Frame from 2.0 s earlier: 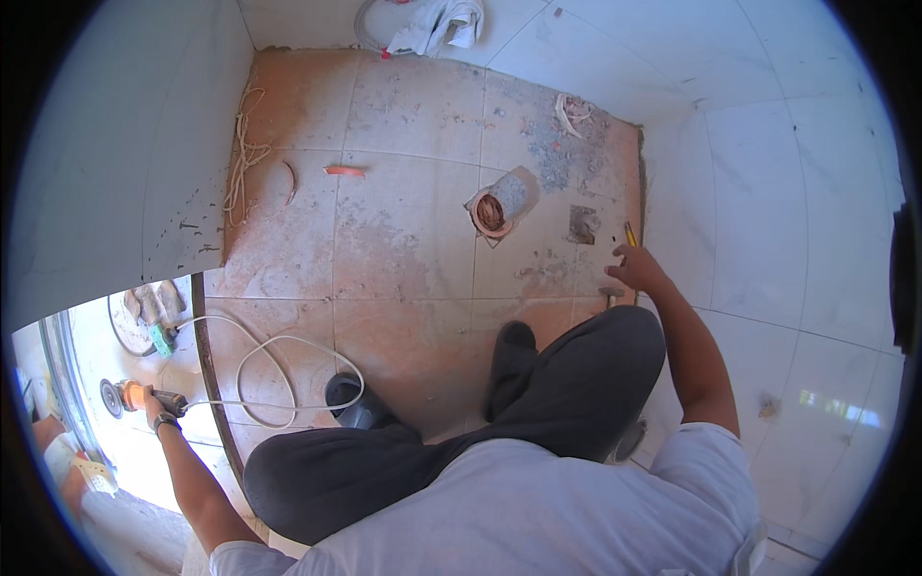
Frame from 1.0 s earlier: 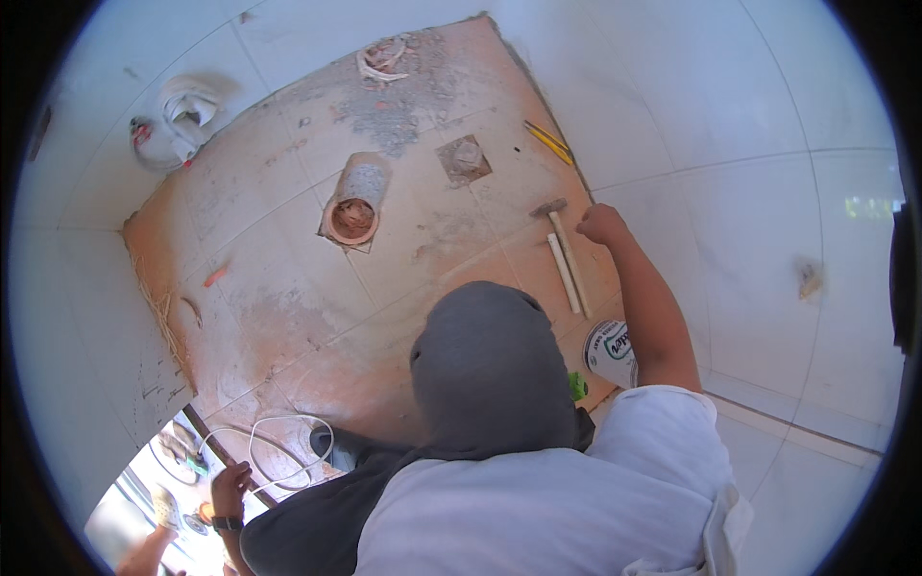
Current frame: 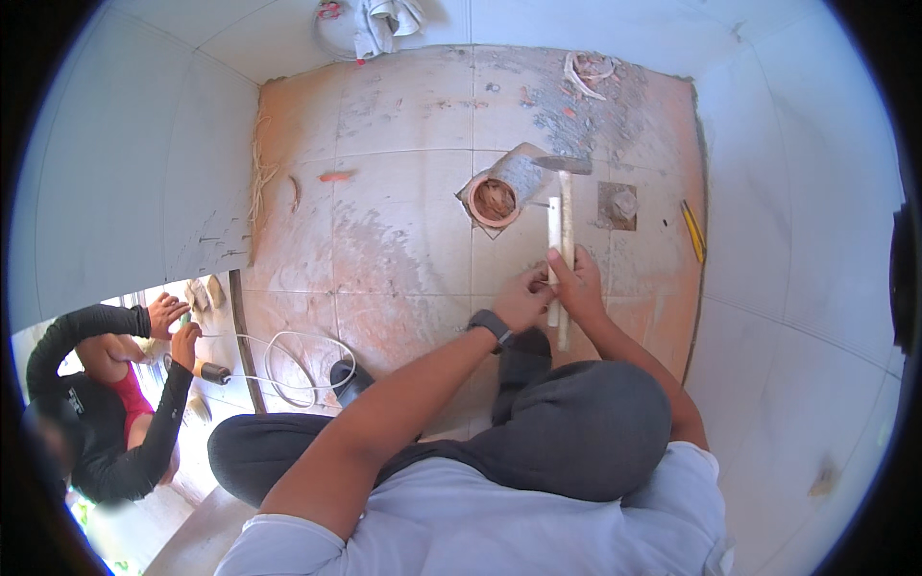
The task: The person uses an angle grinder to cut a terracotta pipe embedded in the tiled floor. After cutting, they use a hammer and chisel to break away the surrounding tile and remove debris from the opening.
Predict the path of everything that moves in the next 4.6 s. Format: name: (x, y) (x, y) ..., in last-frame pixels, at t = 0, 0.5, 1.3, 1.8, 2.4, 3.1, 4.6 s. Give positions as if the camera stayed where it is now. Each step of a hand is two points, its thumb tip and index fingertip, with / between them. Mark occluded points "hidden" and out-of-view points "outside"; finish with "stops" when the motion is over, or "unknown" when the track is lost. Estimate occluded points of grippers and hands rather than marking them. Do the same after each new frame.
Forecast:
hammer with pale wooden handle: (566, 223) (564, 210) (559, 197) (538, 205) (556, 175) (540, 195) (560, 187)
white-handled chisel tool: (553, 252) (445, 211) (477, 214) (479, 213) (481, 210) (486, 208) (502, 208)
left hand: (556, 291)/(550, 279) (441, 230)/(441, 247) (466, 221)/(449, 230) (471, 222)/(453, 224) (478, 217)/(454, 225) (468, 213)/(452, 214) (481, 214)/(479, 211)
right hand: (549, 252)/(551, 258) (571, 235)/(578, 243) (564, 216)/(577, 228) (545, 215)/(562, 224) (557, 196)/(573, 206) (544, 207)/(563, 212) (557, 207)/(575, 219)

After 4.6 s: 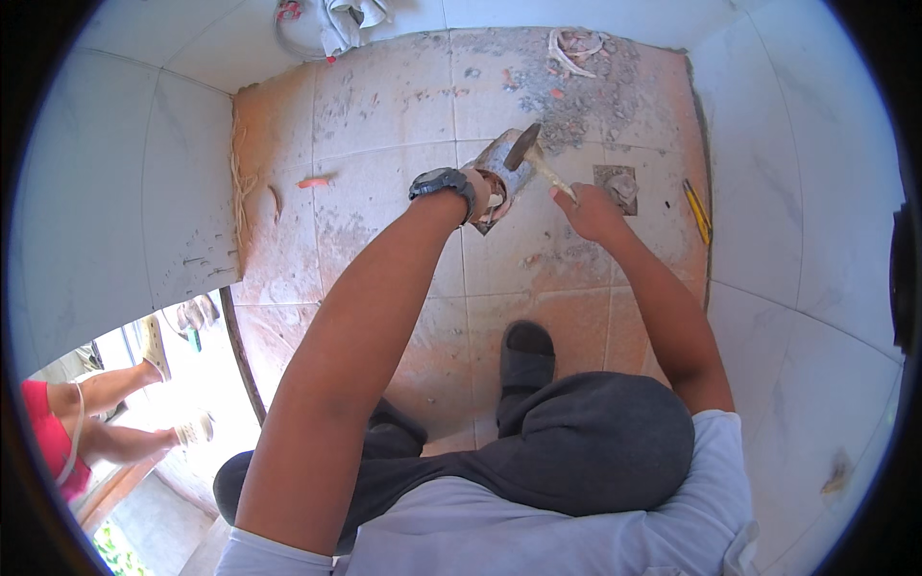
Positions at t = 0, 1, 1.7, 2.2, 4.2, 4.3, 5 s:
hammer with pale wooden handle: (552, 174) (564, 181) (534, 239) (528, 240) (540, 224) (540, 224) (528, 238)
white-handled chisel tool: (491, 202) (493, 209) (463, 240) stops
left hand: (469, 209)/(467, 206) (476, 213)/(469, 214) (444, 258)/(438, 251) stops
right hand: (550, 196)/(571, 207) (564, 198)/(584, 216) (534, 261)/(556, 264) (532, 264)/(555, 266) (541, 244)/(563, 258) (541, 244)/(563, 257) (534, 255)/(558, 261)

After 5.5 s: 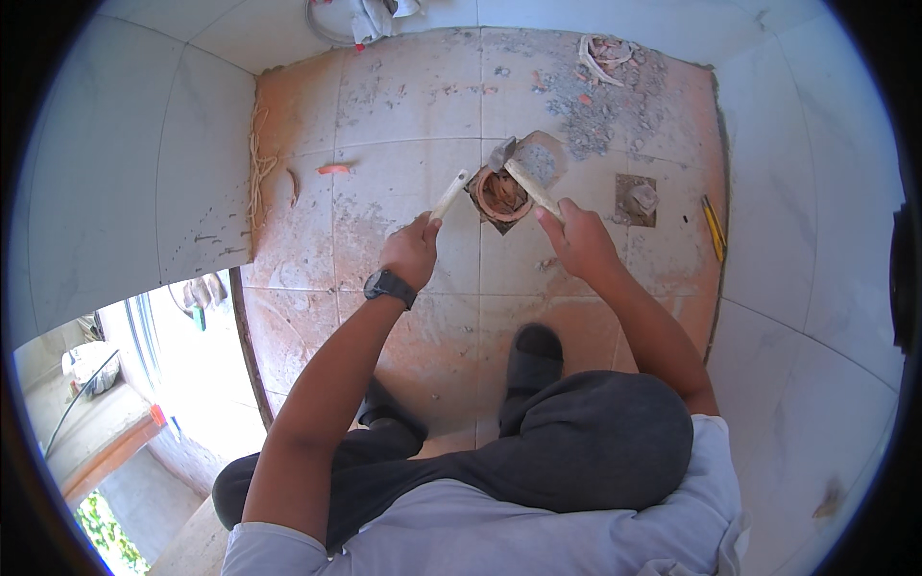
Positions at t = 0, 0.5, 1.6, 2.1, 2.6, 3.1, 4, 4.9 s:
hammer with pale wooden handle: (533, 189) (500, 190) (534, 164) (526, 172) (529, 167) (529, 162) (533, 176) (542, 180)
white-handled chisel tool: (447, 199) (448, 201) (464, 178) (468, 178) (459, 181) (472, 180) stops
left hand: (435, 221)/(430, 218) (439, 220)/(427, 213) (461, 184)/(438, 193) (461, 187)/(439, 195) (451, 190)/(435, 204) (462, 186)/(440, 200) (462, 191)/(438, 199) (465, 185)/(438, 191)
right hand: (539, 212)/(563, 225) (508, 215)/(533, 221) (525, 185)/(542, 204) (526, 190)/(545, 207) (526, 191)/(543, 207) (530, 182)/(546, 196) (531, 195)/(545, 214) (536, 195)/(547, 216)

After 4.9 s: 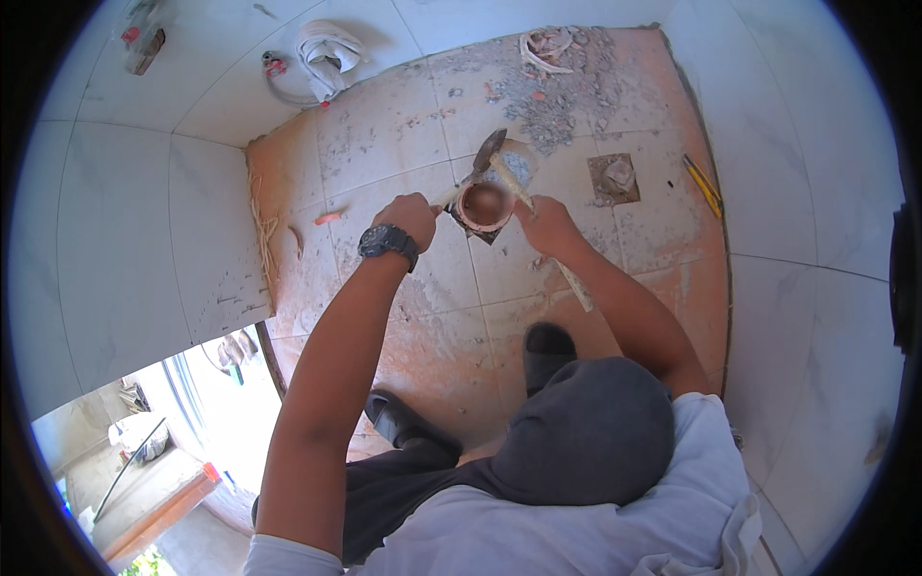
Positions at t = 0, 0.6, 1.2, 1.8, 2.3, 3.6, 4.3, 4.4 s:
hammer with pale wooden handle: (514, 184) (505, 175) (500, 174) (506, 169) (514, 175) (515, 186) (527, 225) (526, 229)
white-handled chisel tool: (445, 199) (443, 198) (445, 191) (449, 187) (444, 195) (447, 199) (462, 238) (461, 236)
left hand: (441, 207)/(420, 218) (436, 209)/(423, 226) (442, 200)/(419, 212) (445, 193)/(420, 197) (434, 205)/(420, 223) (440, 208)/(422, 221) (455, 264)/(443, 247) (453, 263)/(441, 245)
right hand: (510, 200)/(529, 217) (502, 193)/(525, 211) (500, 192)/(523, 206) (496, 189)/(523, 214) (509, 190)/(531, 206) (512, 200)/(531, 216) (519, 238)/(524, 260) (516, 245)/(520, 267)

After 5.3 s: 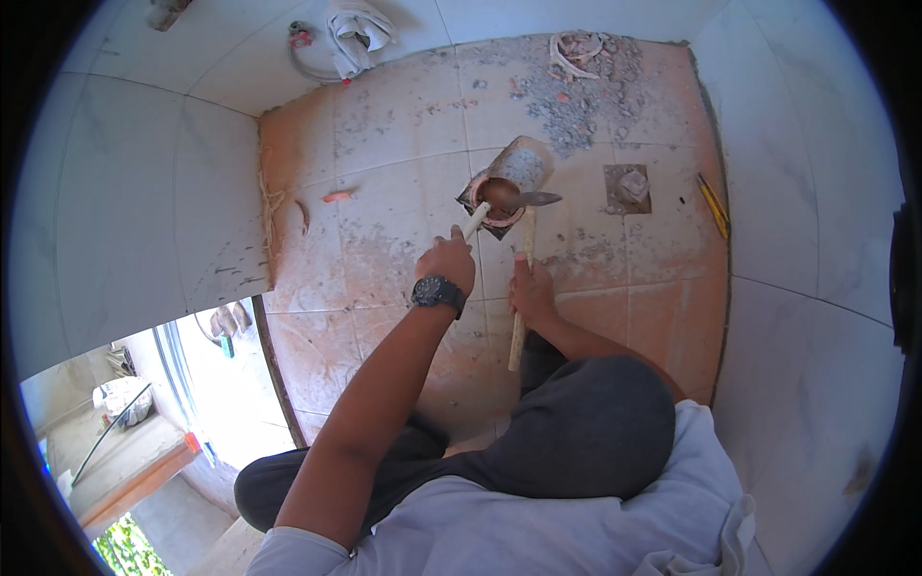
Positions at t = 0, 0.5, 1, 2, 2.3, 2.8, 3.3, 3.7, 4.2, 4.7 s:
hammer with pale wooden handle: (527, 246) (538, 226) (562, 208) (560, 209) (558, 209) (566, 241) (545, 272) (584, 238) (661, 257) (669, 276)
white-handled chisel tool: (473, 222) (471, 218) (478, 235) (507, 251) (504, 253) (507, 249) (508, 246) (525, 251) (568, 315) (587, 318)
left hand: (468, 246)/(456, 233) (467, 242)/(455, 234) (477, 260)/(463, 251) (500, 279)/(487, 265) (499, 282)/(484, 265) (505, 283)/(487, 268) (510, 281)/(488, 264) (526, 281)/(509, 276) (551, 333)/(541, 320) (567, 334)/(562, 321)
right hand: (517, 255)/(514, 277) (530, 236)/(525, 259) (555, 216)/(552, 241) (553, 220)/(553, 244) (552, 221)/(553, 247) (557, 249)/(554, 275) (538, 283)/(534, 306) (581, 249)/(574, 275) (656, 274)/(671, 283) (662, 288)/(679, 280)

